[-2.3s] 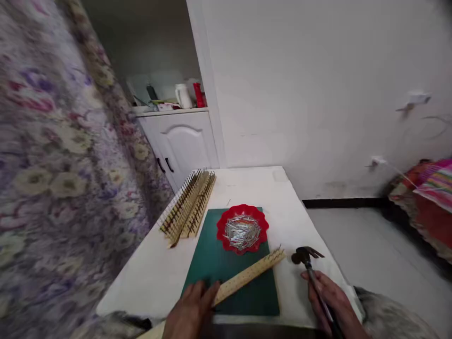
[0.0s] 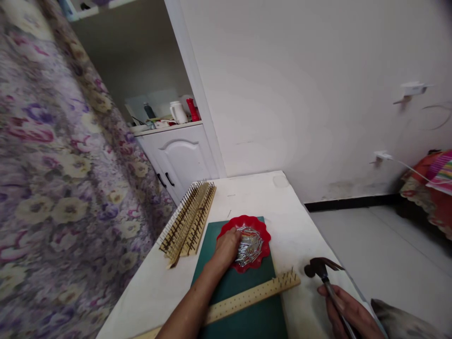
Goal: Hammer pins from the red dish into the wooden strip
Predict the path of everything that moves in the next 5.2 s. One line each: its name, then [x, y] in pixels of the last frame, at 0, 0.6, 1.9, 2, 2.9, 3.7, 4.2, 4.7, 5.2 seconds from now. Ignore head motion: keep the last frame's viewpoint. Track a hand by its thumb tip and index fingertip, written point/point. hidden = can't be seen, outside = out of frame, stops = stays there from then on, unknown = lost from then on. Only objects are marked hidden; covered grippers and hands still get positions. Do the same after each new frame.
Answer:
claw hammer: hidden [337, 302] [323, 330] [306, 334] outside outside [307, 330] [279, 323] [280, 320]
thin metal pin: hidden hidden [252, 325] [262, 336] [260, 299] [264, 290] [265, 290] hidden hidden
left hand: [238, 240]/[240, 244] [230, 268]/[233, 273] [241, 330]/outside outside [258, 302]/[262, 306] [261, 291]/[265, 295] [263, 291]/[267, 295] stops

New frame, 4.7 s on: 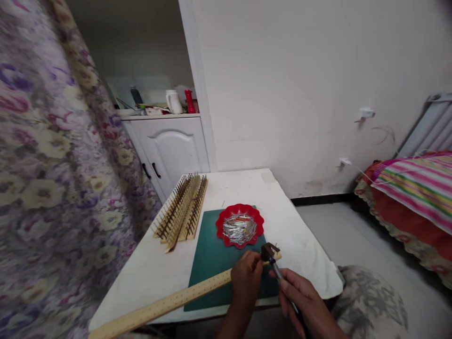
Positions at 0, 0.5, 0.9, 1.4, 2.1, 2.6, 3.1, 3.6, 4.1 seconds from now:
claw hammer: [278, 273] [279, 271] [279, 273] [286, 273] [298, 265] [297, 265] [296, 264] [291, 271] [291, 277]
thin metal pin: hidden hidden hidden hidden hidden hidden [265, 265] [276, 292] hidden
left hand: [259, 261]/[264, 264] [259, 262]/[263, 265] [259, 261]/[263, 265] [260, 260]/[263, 264] [241, 234]/[244, 235] [243, 230]/[245, 232] [260, 266]/[261, 267] [281, 301]/[277, 313] [286, 305]/[281, 315]
right hand: [280, 278]/[272, 278] [279, 277]/[272, 278] [281, 277]/[274, 278] [287, 277]/[278, 275] [301, 273]/[291, 270] unknown

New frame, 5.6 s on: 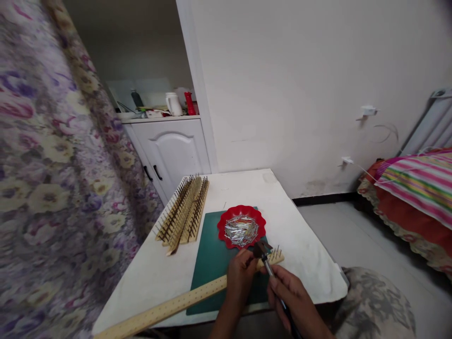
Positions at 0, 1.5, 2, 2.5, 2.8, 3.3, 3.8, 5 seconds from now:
claw hammer: [270, 272] [294, 275] [285, 275] [272, 274] [273, 274] [290, 278] [272, 275] [301, 269]
left hand: [255, 260]/[258, 266] [257, 260]/[261, 264] [257, 259]/[261, 264] [256, 260]/[258, 268] [255, 261]/[260, 268] [258, 261]/[260, 264] [256, 261]/[259, 269] [239, 233]/[241, 234]
right hand: [270, 275]/[263, 274] [295, 280]/[285, 277] [285, 278]/[277, 276] [271, 275]/[264, 275] [272, 277]/[265, 276] [291, 283]/[282, 280] [273, 278]/[266, 277] [305, 277]/[291, 273]

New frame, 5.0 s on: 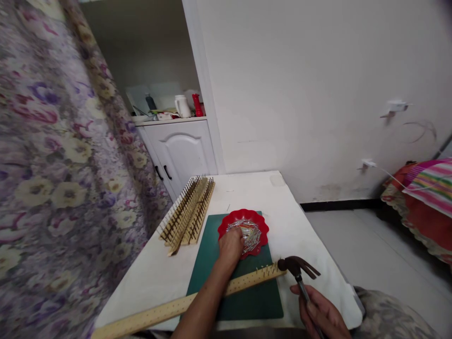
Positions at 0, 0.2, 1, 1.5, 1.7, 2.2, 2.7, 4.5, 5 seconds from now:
claw hammer: [304, 289] [304, 289] [318, 301] [308, 305] [308, 306] [304, 307] [290, 306] hidden hidden
thin metal pin: hidden hidden [244, 275] [252, 277] [256, 276] [260, 274] [260, 272] hidden hidden
left hand: [241, 239]/[242, 240] [240, 237]/[241, 240] [244, 275]/[242, 278] [253, 280]/[252, 278] [256, 281]/[256, 283] [258, 275]/[262, 281] [258, 275]/[262, 280] [236, 232]/[240, 232] [238, 235]/[241, 239]
right hand: [307, 300]/[293, 291] [308, 299]/[294, 292] [322, 311]/[305, 294] [311, 313]/[295, 297] [309, 315]/[295, 298] [306, 316]/[293, 301] [290, 312]/[281, 303] unknown

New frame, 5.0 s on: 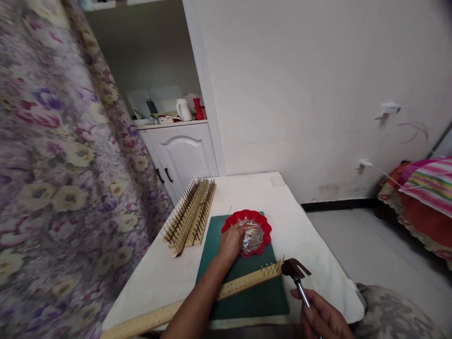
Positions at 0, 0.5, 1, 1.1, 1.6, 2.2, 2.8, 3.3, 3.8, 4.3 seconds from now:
claw hammer: hidden [298, 295] [292, 295] [292, 296] [294, 301] [300, 299] [292, 297] [267, 290] [272, 291] [310, 289]
thin metal pin: hidden hidden [273, 298] [275, 302] [272, 303] [257, 270] [257, 269] hidden hidden hidden
left hand: [242, 235]/[245, 238] [238, 232]/[241, 234] [267, 283]/[266, 284] [270, 290]/[270, 289] [267, 299]/[266, 302] [255, 271]/[259, 273] [255, 271]/[259, 273] [254, 274]/[259, 277] [255, 274]/[259, 276] [243, 289]/[246, 281]

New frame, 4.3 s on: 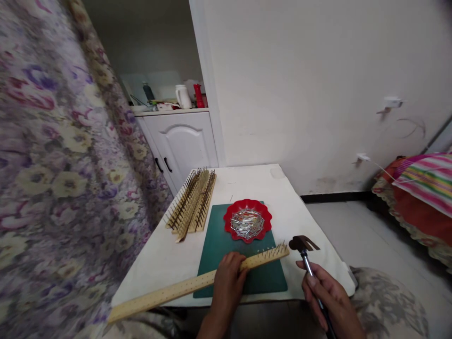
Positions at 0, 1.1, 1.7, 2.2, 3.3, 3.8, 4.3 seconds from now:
claw hammer: [309, 267] hidden hidden [291, 279] [298, 278] [300, 278] [300, 274]
thin metal pin: hidden hidden hidden [252, 230] [270, 274] [263, 247] [263, 247]
left hand: [245, 270]/[247, 262] [241, 230]/[245, 230] [244, 219]/[246, 223] [252, 236]/[254, 236] [267, 277]/[271, 282] [260, 249]/[264, 253] [262, 250]/[265, 253]

